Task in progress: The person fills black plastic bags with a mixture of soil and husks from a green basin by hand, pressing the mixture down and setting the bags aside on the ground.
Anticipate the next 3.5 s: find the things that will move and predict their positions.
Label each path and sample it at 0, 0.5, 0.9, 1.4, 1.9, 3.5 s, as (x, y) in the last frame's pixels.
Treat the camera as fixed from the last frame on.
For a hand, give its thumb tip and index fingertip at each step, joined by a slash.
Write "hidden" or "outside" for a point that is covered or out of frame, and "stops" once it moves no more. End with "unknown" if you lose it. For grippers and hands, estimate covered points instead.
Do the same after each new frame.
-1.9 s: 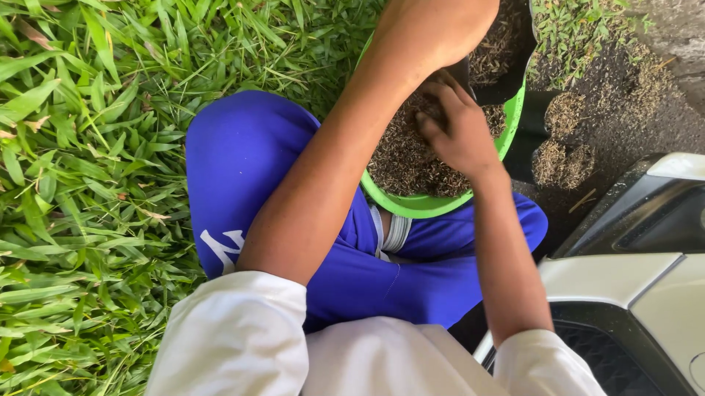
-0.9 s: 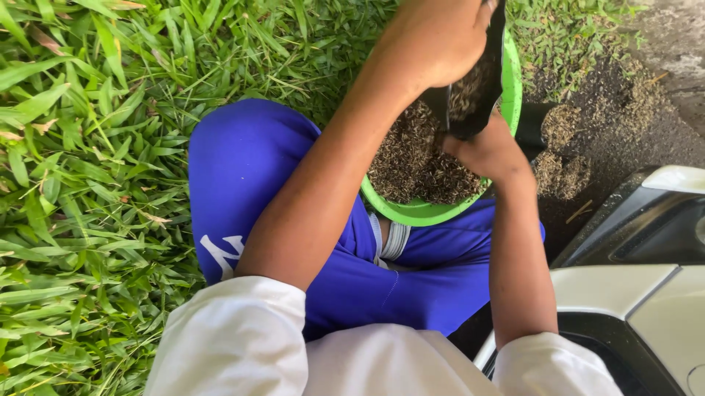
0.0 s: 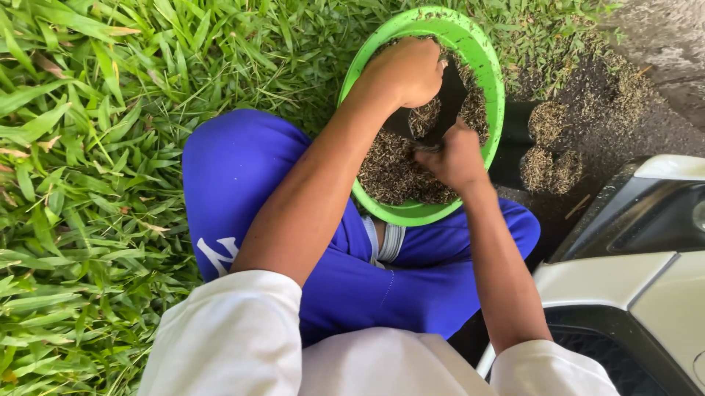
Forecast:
black plastic planting bag: (430, 110) (442, 96) (447, 96) (448, 89) (462, 98) (479, 105)
left hand: (442, 65)/(424, 75) (435, 74)/(426, 65) (429, 75)/(427, 67) (429, 81)/(424, 75) (447, 89)/(442, 74) (462, 98)/(456, 95)
right hand: (422, 156)/(432, 128) (445, 116)/(486, 57) (403, 141)/(435, 88) (411, 146)/(413, 103) (447, 143)/(457, 130) (436, 182)/(427, 131)

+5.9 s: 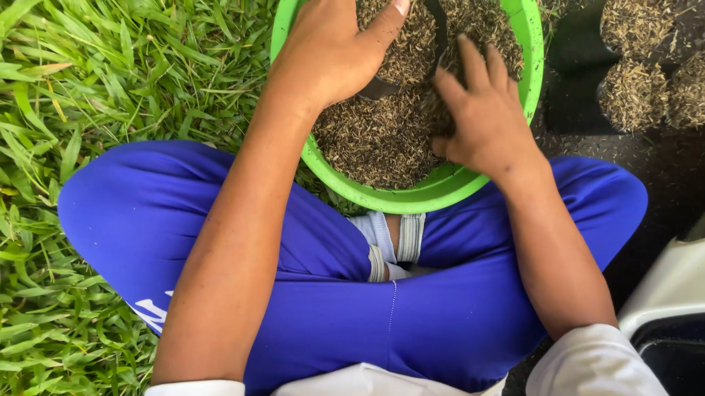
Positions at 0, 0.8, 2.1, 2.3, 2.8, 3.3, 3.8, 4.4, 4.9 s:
black plastic planting bag: (402, 49) (401, 46) (396, 43) (395, 44) (399, 42) (397, 39) (393, 36) (392, 55) (385, 53)
left hand: (405, 3)/outside (386, 3)/(369, 24) (372, 19)/(360, 33) (370, 20)/(355, 31) (366, 72)/(347, 86) outside/(369, 43) (372, 22)/(351, 34) (378, 8)/(349, 31) (372, 15)/(345, 34)
right hand: (444, 148)/(439, 75) (458, 79)/(480, 5) (368, 117)/(389, 39) (378, 121)/(392, 48) (369, 125)/(383, 64) (338, 122)/(357, 55) (373, 131)/(374, 65) (382, 111)/(393, 53) (337, 192)/(310, 150)

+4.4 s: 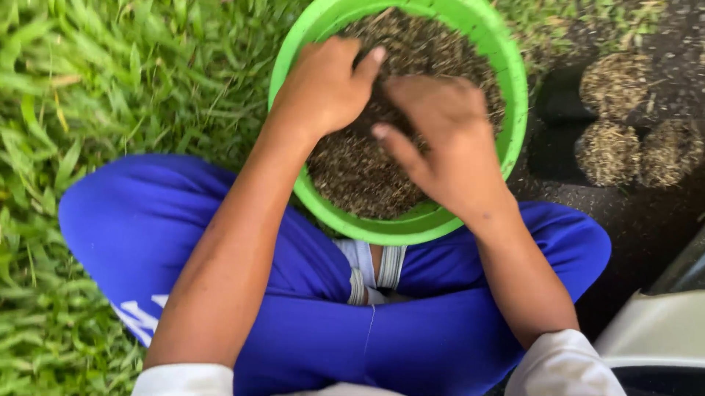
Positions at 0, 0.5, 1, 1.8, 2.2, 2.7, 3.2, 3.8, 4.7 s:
black plastic planting bag: (394, 88) (389, 86) (389, 93) (384, 99) (382, 101) (378, 94) (386, 79) (415, 60) (676, 88)
left hand: (384, 47)/(357, 64) (378, 52)/(354, 66) (381, 65)/(349, 83) (380, 27)/(370, 73) (380, 19)/(373, 78) (374, 40)/(344, 22) (381, 52)/(353, 54) (392, 37)/(378, 26) outside
right hand: (379, 139)/(392, 89) (334, 209)/(312, 168) (366, 214)/(345, 190) (401, 123)/(409, 72) (373, 155)/(400, 78) (379, 160)/(387, 92) (410, 107)/(436, 53) (447, 83)/(422, 97) (703, 105)/outside

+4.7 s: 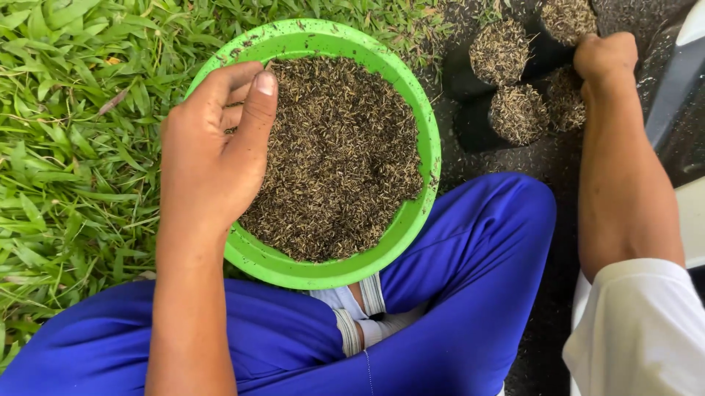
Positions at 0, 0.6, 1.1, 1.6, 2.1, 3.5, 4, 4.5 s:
black plastic planting bag: (562, 27) (554, 40) hidden hidden hidden (435, 166) stops
black plastic planting bag: hidden hidden hidden hidden hidden (282, 220) (258, 230) (172, 210)
left hand: (272, 79)/(260, 69) (285, 122)/(271, 90) outside unknown
right hand: (587, 37)/(598, 48) (575, 51)/(589, 47) (330, 240)/(320, 200) (324, 244)/(321, 204) (326, 259)/(324, 215) (316, 209)/(324, 197) (348, 180)/(340, 168) (270, 191)/(283, 153)

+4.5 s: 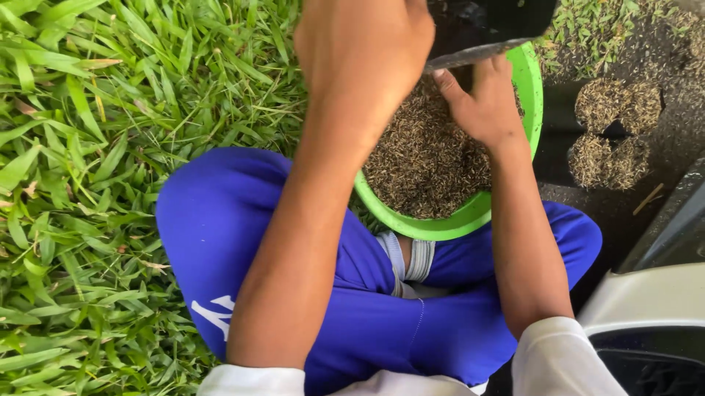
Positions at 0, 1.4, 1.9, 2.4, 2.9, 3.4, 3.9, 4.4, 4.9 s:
black plastic planting bag: (485, 24) (479, 80) (479, 79) (483, 72) (490, 62) (495, 56) (472, 76) (491, 54) (461, 100)
left hand: outside (435, 58)/(434, 36) (472, 48)/(458, 28) (478, 34)/(457, 31) (463, 36)/(454, 38) (469, 49)/(455, 41) (469, 16)/(461, 7) outside/(458, 1) (476, 33)/(469, 34)
right hand: (433, 83)/(462, 54) (428, 145)/(439, 92) (431, 150)/(449, 101) (521, 102)/(547, 56) (489, 82)/(532, 28) (473, 138)/(482, 83) (530, 118)/(541, 93) (389, 163)/(402, 114) (432, 176)/(450, 149)

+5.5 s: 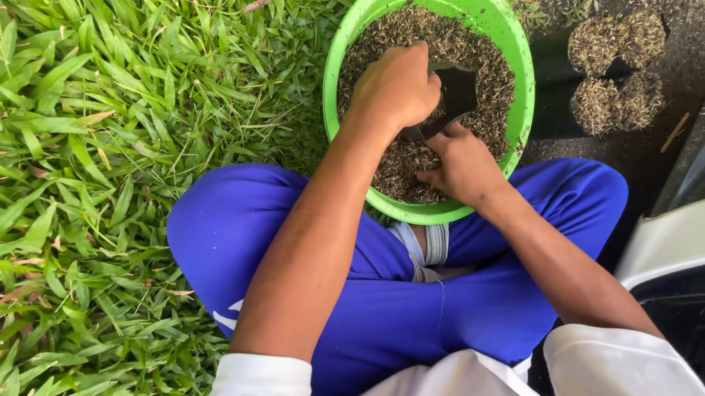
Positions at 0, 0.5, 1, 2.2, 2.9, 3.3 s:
left hand: (432, 79)/(417, 63) (436, 75)/(417, 71) (418, 76)/(403, 72) (431, 81)/(417, 97) (431, 75)/(417, 88) (436, 78)/(422, 88)
right hand: (422, 179)/(418, 135) (473, 142)/(478, 90) (428, 110)/(470, 38) (425, 170)/(444, 104) (444, 195)/(465, 172) (437, 200)/(432, 155)

